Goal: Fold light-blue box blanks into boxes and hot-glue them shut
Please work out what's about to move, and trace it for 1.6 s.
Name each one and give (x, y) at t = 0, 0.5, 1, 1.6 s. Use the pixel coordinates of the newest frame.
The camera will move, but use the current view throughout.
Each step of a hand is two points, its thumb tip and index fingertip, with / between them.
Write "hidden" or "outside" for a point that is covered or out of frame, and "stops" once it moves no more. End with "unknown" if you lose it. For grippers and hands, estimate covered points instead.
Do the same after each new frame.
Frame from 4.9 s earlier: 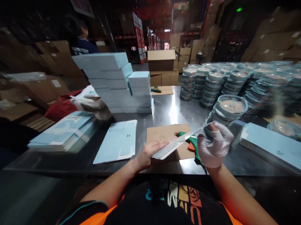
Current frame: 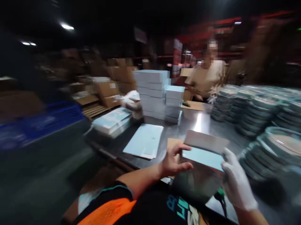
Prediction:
light-blue cardboard box: (201, 167) (173, 150) (180, 158) (182, 164)
left hand: (196, 169)/(192, 152) (183, 164)/(180, 154) (179, 164)/(178, 139) (177, 167)/(182, 156)

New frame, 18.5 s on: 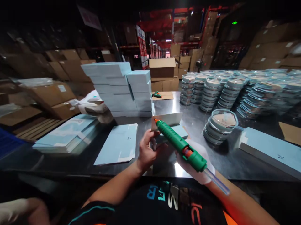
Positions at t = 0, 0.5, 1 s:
left hand: (165, 143)/(159, 134) (163, 141)/(157, 132) (157, 135)/(154, 130)

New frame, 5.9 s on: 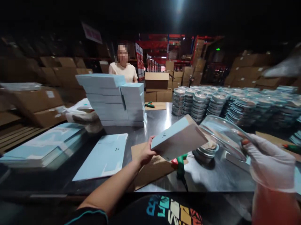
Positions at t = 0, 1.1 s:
light-blue cardboard box: (179, 139) (159, 162)
round clear lidded container: (225, 136) (159, 154)
left hand: (158, 154)/(157, 139) (149, 173)/(146, 150)
right hand: (241, 138)/(242, 133) (167, 164)/(171, 149)

